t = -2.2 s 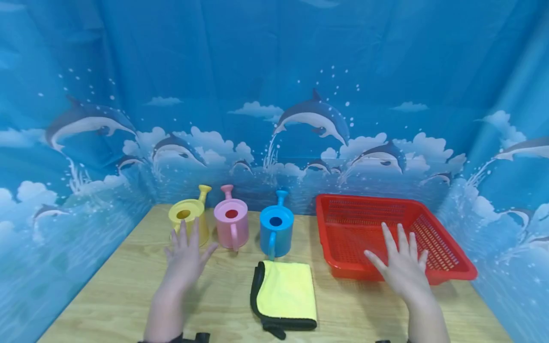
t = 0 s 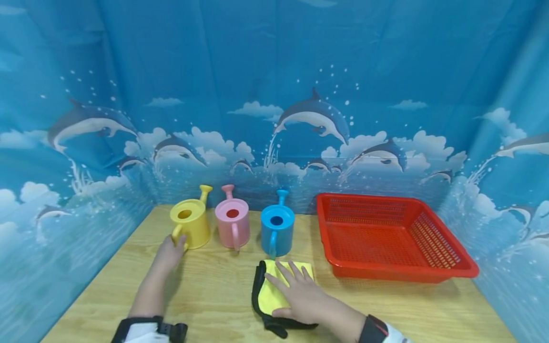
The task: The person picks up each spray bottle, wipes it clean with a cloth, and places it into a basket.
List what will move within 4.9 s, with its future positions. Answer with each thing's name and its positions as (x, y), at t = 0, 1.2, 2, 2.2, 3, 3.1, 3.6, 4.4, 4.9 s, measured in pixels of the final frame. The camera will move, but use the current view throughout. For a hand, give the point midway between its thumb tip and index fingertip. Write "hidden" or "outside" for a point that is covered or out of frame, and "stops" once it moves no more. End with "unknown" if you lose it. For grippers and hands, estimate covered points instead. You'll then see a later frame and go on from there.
yellow watering can: (190, 224) hidden (189, 227) (189, 228) (181, 235) (179, 234) (177, 224) (218, 219) (272, 235)
yellow cloth with black trim: (281, 293) (281, 295) (280, 288) (280, 288) (277, 278) (277, 277) (281, 265) (317, 233) (310, 235)
right hand: (266, 294) (262, 303) (262, 303) (263, 301) (271, 287) (272, 286) (280, 273) (316, 244) (311, 248)

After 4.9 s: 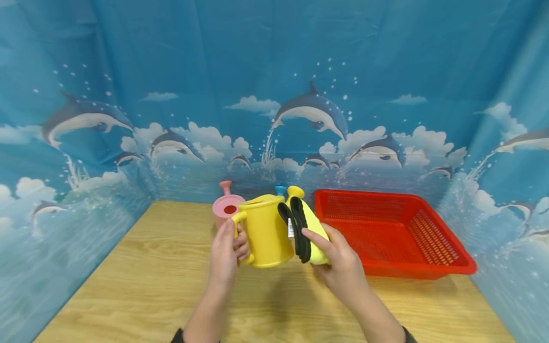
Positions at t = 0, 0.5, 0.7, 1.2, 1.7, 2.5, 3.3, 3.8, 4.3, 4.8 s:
yellow watering can: (267, 232) (286, 239) (284, 241) (287, 242) (281, 243) (286, 228) (288, 268) (282, 264) (283, 226) (283, 224)
yellow cloth with black trim: (306, 232) (312, 237) (311, 239) (307, 237) (304, 240) (309, 254) (309, 237) (306, 240) (305, 254) (305, 249)
left hand: (232, 224) (260, 231) (264, 233) (272, 236) (267, 234) (263, 232) (272, 237) (265, 235) (256, 232) (255, 233)
right hand: (307, 245) (302, 253) (299, 253) (299, 235) (287, 250) (286, 278) (288, 253) (284, 260) (286, 280) (285, 275)

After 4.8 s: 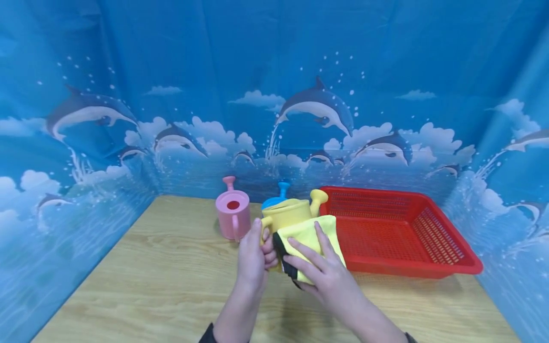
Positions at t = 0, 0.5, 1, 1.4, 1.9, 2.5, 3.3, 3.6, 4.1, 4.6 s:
yellow watering can: (287, 221) (287, 257) (278, 215) (281, 219) (285, 219) (271, 210) (268, 229) (275, 215) (279, 220) (281, 241)
yellow cloth with black trim: (309, 247) (306, 226) (302, 236) (305, 248) (307, 246) (298, 232) (299, 230) (300, 242) (307, 244) (304, 221)
left hand: (259, 230) (262, 230) (253, 228) (247, 225) (250, 227) (246, 225) (247, 225) (242, 224) (247, 225) (251, 227)
right hand: (289, 272) (288, 245) (285, 257) (287, 275) (290, 271) (281, 248) (283, 248) (285, 263) (291, 265) (292, 237)

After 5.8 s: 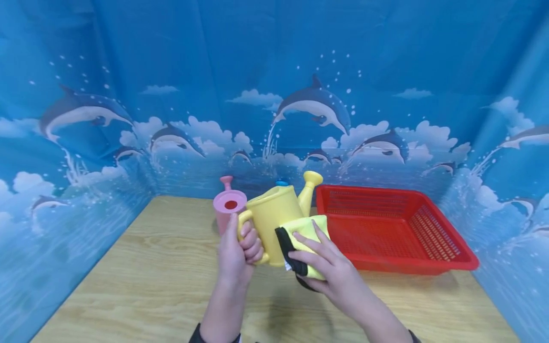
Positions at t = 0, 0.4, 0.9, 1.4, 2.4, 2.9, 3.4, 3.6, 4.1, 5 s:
yellow watering can: (274, 222) (281, 233) (275, 225) (273, 221) (288, 229) (275, 222) (276, 222) (282, 225) (290, 228) (282, 224)
yellow cloth with black trim: (305, 245) (309, 218) (306, 232) (310, 246) (322, 219) (315, 238) (319, 240) (323, 231) (324, 215) (322, 227)
left hand: (235, 224) (244, 227) (236, 225) (230, 222) (246, 229) (232, 225) (231, 225) (237, 227) (241, 228) (236, 227)
right hand: (292, 265) (297, 233) (296, 244) (302, 260) (310, 219) (306, 239) (311, 238) (314, 228) (317, 210) (315, 221)

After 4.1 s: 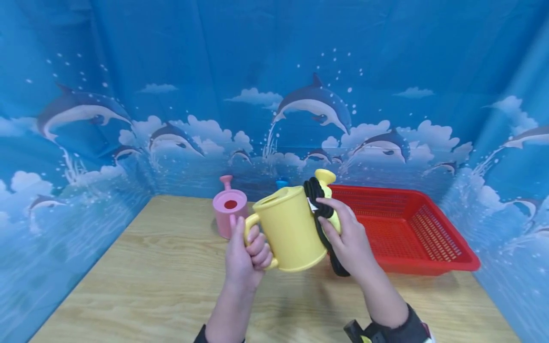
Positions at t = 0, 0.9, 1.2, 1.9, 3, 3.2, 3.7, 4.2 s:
yellow watering can: (290, 229) (282, 225) (277, 222) (289, 227) (278, 221) (277, 221) (272, 219) (275, 223)
yellow cloth with black trim: (324, 215) (322, 228) (322, 237) (326, 217) (324, 240) (326, 242) (336, 249) (364, 239)
left hand: (240, 228) (235, 227) (231, 228) (238, 229) (228, 227) (229, 226) (224, 224) (238, 229)
right hand: (317, 210) (316, 222) (314, 233) (319, 211) (317, 233) (319, 238) (331, 240) (363, 230)

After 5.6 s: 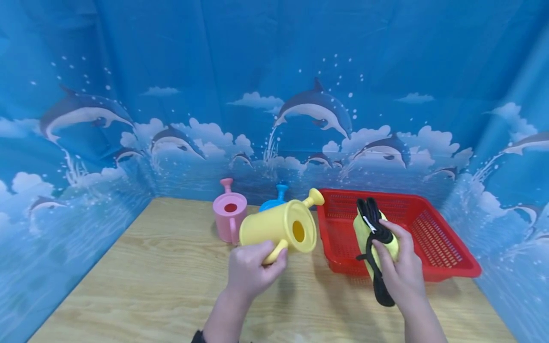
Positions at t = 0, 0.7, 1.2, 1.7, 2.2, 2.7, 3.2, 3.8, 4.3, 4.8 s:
yellow watering can: (276, 227) (278, 232) (283, 239) (297, 244) (292, 241) (282, 241) (278, 242) (273, 242) (278, 237) (287, 258)
yellow cloth with black trim: (375, 241) (376, 241) (378, 241) (375, 239) (321, 230) (313, 232) (300, 225) (301, 222) (303, 228) (276, 224)
left hand: (274, 259) (278, 264) (282, 270) (295, 277) (304, 273) (305, 276) (301, 272) (297, 272) (289, 268) (285, 266)
right hand: (377, 232) (379, 231) (381, 230) (376, 230) (320, 240) (296, 243) (278, 235) (275, 239) (292, 246) (266, 235)

